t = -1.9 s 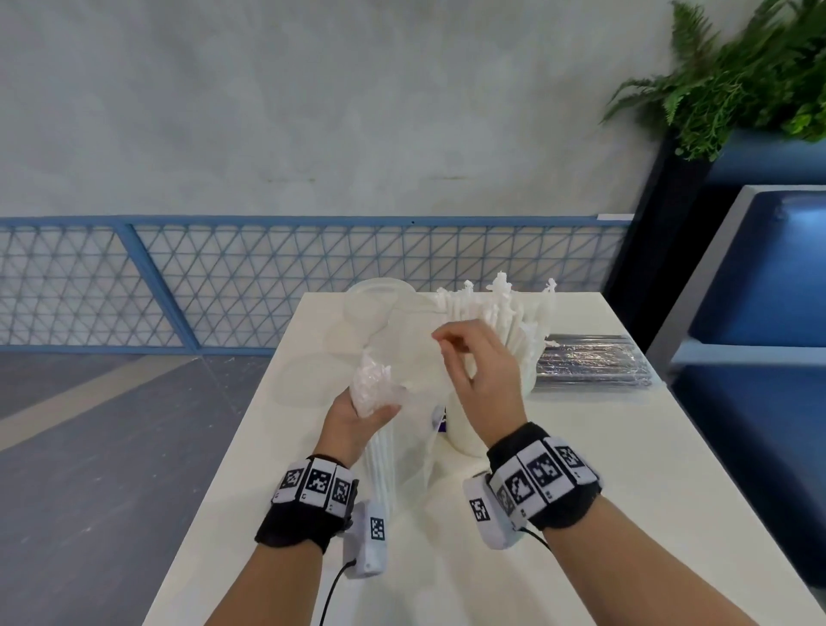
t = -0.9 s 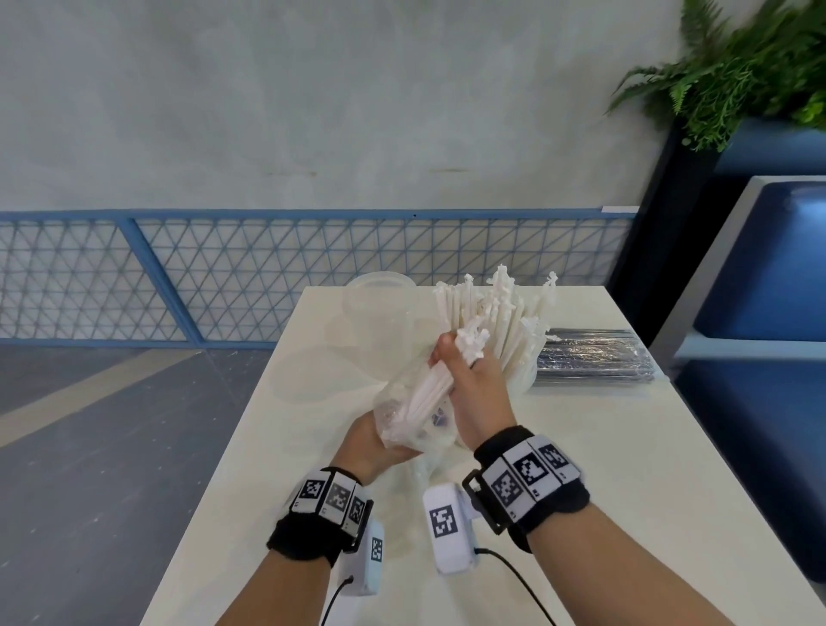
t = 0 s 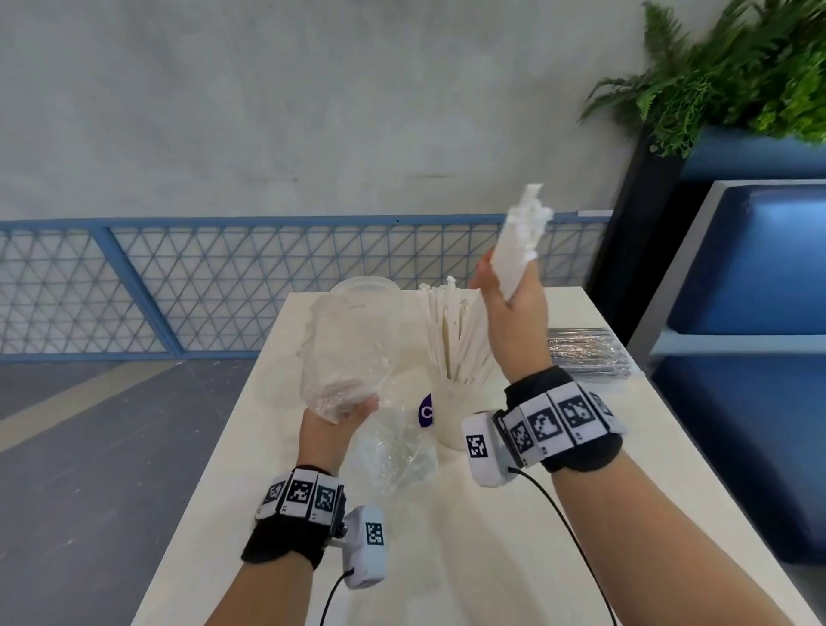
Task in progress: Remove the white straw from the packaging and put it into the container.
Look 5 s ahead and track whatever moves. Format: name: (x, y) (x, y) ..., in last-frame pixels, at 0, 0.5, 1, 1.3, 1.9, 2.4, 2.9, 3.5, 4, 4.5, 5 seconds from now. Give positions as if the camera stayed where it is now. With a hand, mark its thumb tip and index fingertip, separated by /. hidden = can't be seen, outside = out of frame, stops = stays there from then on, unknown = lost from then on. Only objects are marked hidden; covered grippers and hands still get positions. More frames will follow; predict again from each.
small bunch of white wrapped straws: (505, 278) (470, 317) (468, 333) hidden hidden hidden hidden hidden hidden hidden hidden
clear plastic bag: (361, 400) (353, 392) (354, 419) (364, 432) (412, 485) (487, 485) (541, 498) (562, 519) (549, 510) (565, 508) (508, 518)
left hand: (380, 402)/(363, 385) (361, 384)/(363, 381) (348, 404)/(352, 398) (346, 405)/(359, 411) (377, 436)/(347, 411) (383, 430)/(379, 441) (486, 458)/(481, 455) (564, 499)/(547, 445) (557, 566)/(529, 478) (562, 562)/(528, 467) (477, 384)/(408, 314)
right hand: (483, 261)/(486, 258) (457, 306)/(456, 307) (461, 386)/(490, 341) (474, 436)/(486, 439) (465, 464)/(470, 454) (550, 456)/(546, 450) (556, 505)/(572, 454) (577, 509)/(578, 461) (581, 577)/(566, 481) (607, 555)/(611, 475) (485, 385)/(522, 316)

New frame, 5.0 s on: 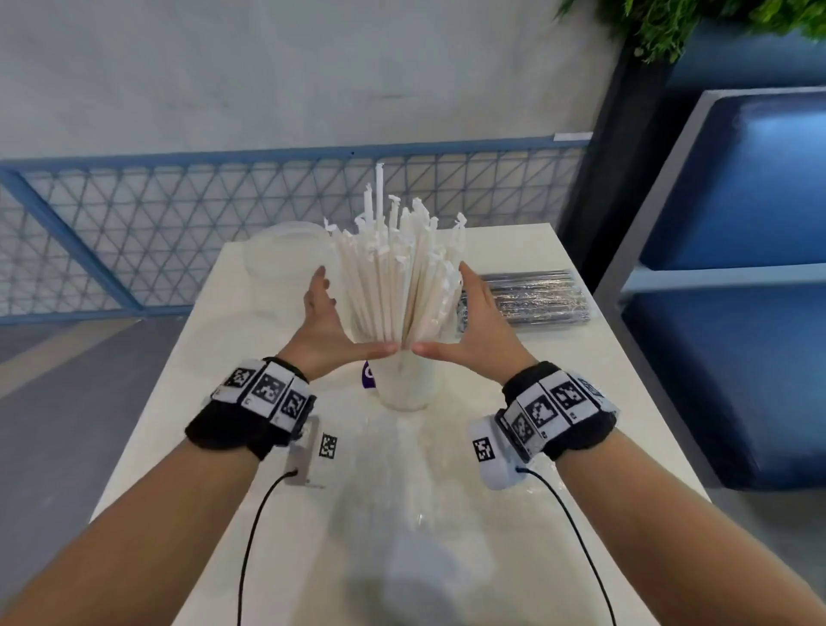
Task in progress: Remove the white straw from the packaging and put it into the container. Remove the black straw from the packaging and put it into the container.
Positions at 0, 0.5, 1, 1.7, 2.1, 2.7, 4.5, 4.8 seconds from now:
large bunch of white wrapped straws: (399, 290) (397, 285) (400, 240) (401, 289) (397, 291) (401, 304) stops
left hand: (401, 349)/(327, 269) (401, 346)/(398, 290) (410, 280)/(391, 214) (414, 304)/(399, 257) (411, 309)/(383, 237) unknown
right hand: (408, 350)/(459, 265) (386, 335)/(426, 245) (389, 263)/(424, 197) (386, 293)/(412, 250) (385, 267)/(410, 216) unknown

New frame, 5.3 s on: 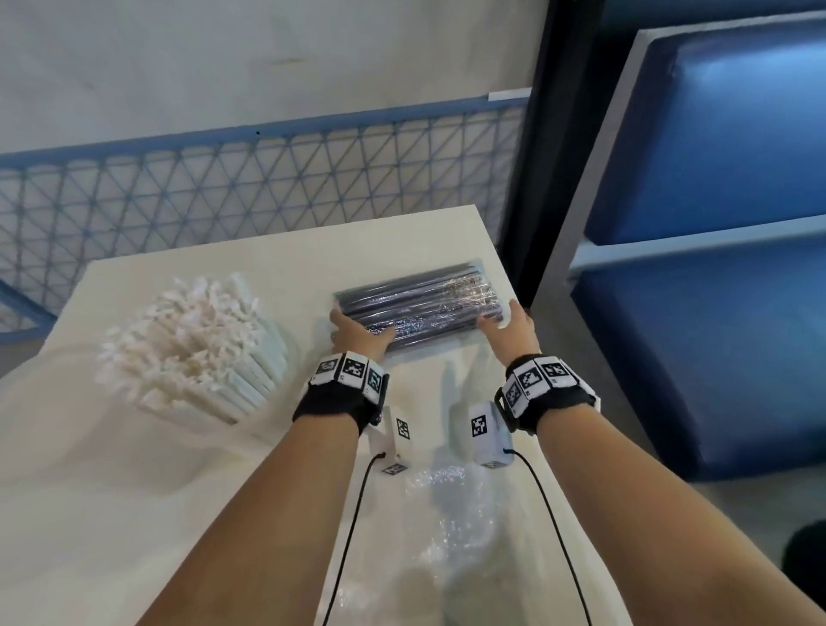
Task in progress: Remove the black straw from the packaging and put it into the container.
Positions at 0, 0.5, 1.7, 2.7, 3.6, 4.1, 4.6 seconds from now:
plastic pack of black straws: (418, 306) (459, 320) outside outside outside outside outside
left hand: (393, 329)/(336, 311) (399, 359)/(389, 305) outside outside outside outside outside
right hand: (480, 318)/(511, 300) (527, 288)/(543, 275) outside/(14, 562) outside outside outside outside

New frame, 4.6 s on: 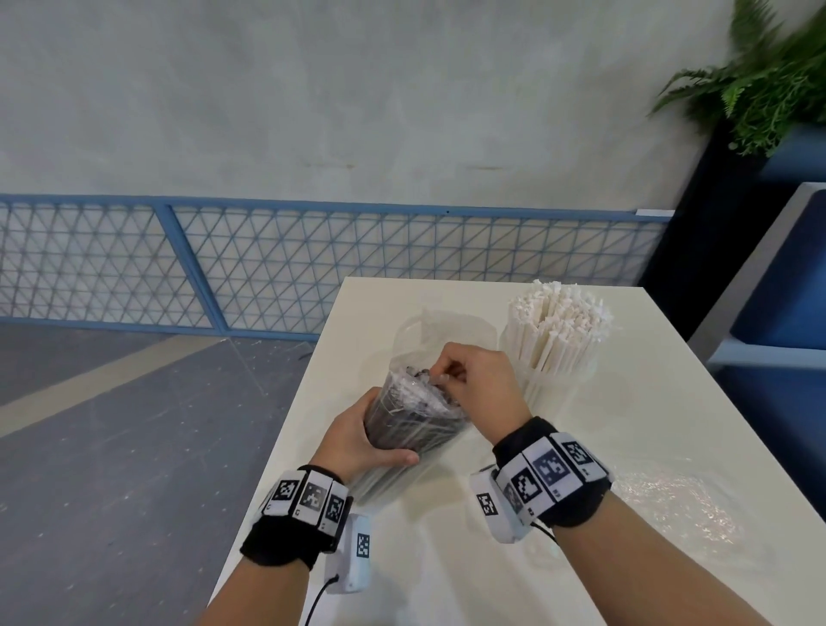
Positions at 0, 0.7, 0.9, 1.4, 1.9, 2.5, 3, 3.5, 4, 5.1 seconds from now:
plastic pack of black straws: (407, 426) (397, 423) (403, 426) (399, 420) (387, 419) (365, 404) (366, 407) (370, 414) (371, 428) (365, 427)
bunch of black wrapped straws: hidden (434, 341) (450, 351) (467, 315) (506, 281) (495, 272) (450, 326) (426, 332) stops
left hand: (421, 465)/(405, 398) (410, 453)/(388, 391) (414, 461)/(399, 396) (407, 447)/(389, 393) (397, 438)/(379, 394) (374, 417)/(353, 389) (373, 423)/(354, 392) (385, 440)/(358, 399) (383, 458)/(361, 395) (376, 442)/(355, 400)
right hand: (437, 377)/(434, 381) (429, 359)/(458, 326) (412, 357)/(441, 344) (446, 293)/(461, 285) (471, 269)/(485, 267) (464, 266)/(483, 259) (427, 334)/(445, 318) (414, 321)/(411, 317) (398, 397)/(407, 348) (396, 408)/(389, 360)

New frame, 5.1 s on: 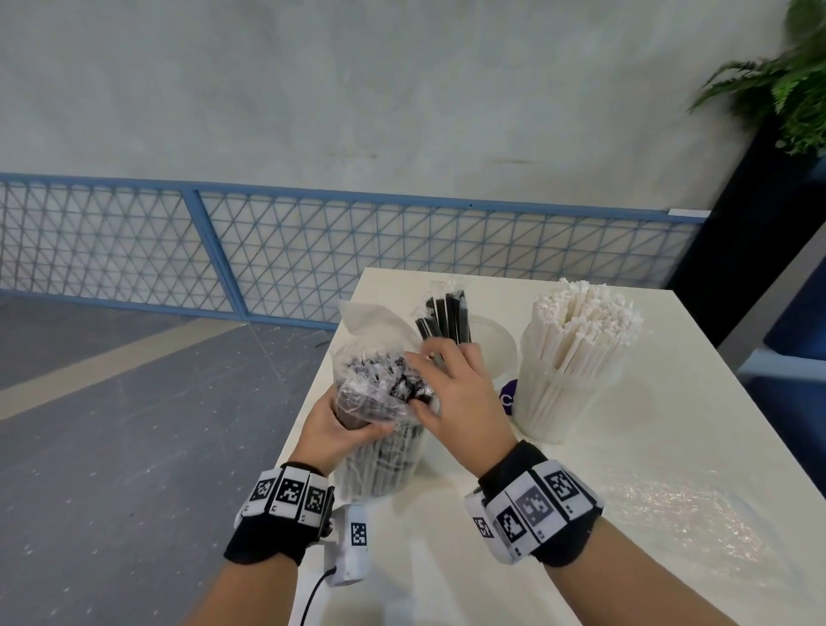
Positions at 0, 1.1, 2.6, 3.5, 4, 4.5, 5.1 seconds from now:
plastic pack of black straws: (382, 419) (383, 421) (389, 416) (366, 401) (378, 406) (380, 407) (384, 422)
bunch of black wrapped straws: hidden (412, 389) (498, 311) (591, 264) (490, 329) (491, 339) (491, 350)
left hand: (392, 435)/(373, 392) (391, 438)/(376, 395) (407, 433)/(384, 388) (381, 400)/(358, 372) (389, 409)/(369, 377) (389, 415)/(372, 380) (400, 436)/(383, 394)
right hand: (414, 402)/(409, 354) (399, 408)/(402, 351) (476, 283)/(485, 271) (587, 219)/(601, 222) (483, 294)/(510, 254) (455, 314)/(449, 284) (399, 399)/(408, 349)

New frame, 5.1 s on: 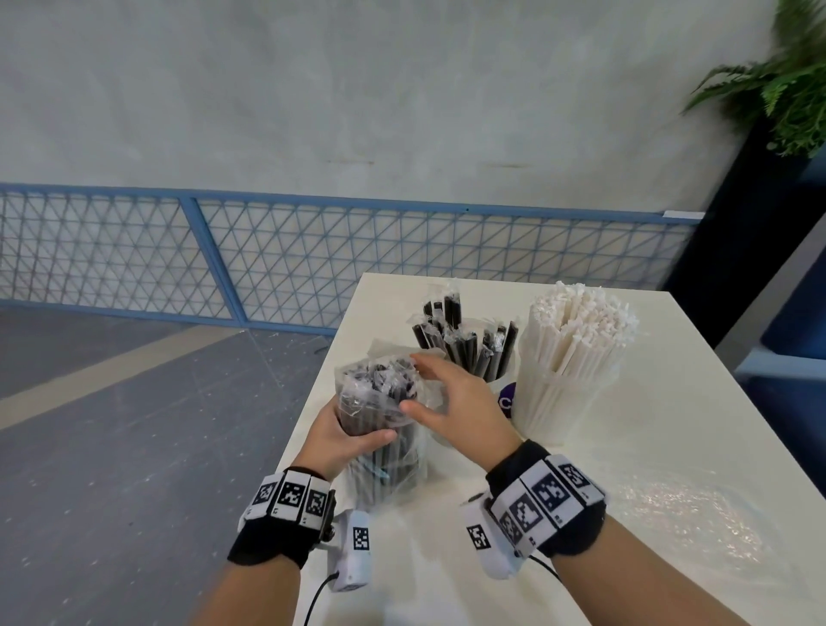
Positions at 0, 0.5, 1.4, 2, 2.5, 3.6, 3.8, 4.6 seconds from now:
plastic pack of black straws: (383, 426) (387, 432) (387, 426) (358, 407) (356, 407) (384, 414) (387, 414) (402, 431)
bunch of black wrapped straws: hidden (413, 410) (467, 357) (503, 325) (544, 307) (472, 342) hidden hidden
left hand: (399, 440)/(382, 398) (396, 453)/(387, 406) (397, 436)/(385, 410) (377, 411)/(360, 390) (370, 403)/(352, 383) (403, 416)/(388, 388) (402, 419)/(388, 391) (415, 453)/(416, 424)
right hand: (398, 403)/(406, 353) (379, 426)/(395, 384) (475, 304)/(474, 290) (570, 264)/(568, 271) (568, 240)/(593, 231) (463, 340)/(450, 325) (452, 330)/(445, 314) (383, 431)/(398, 383)

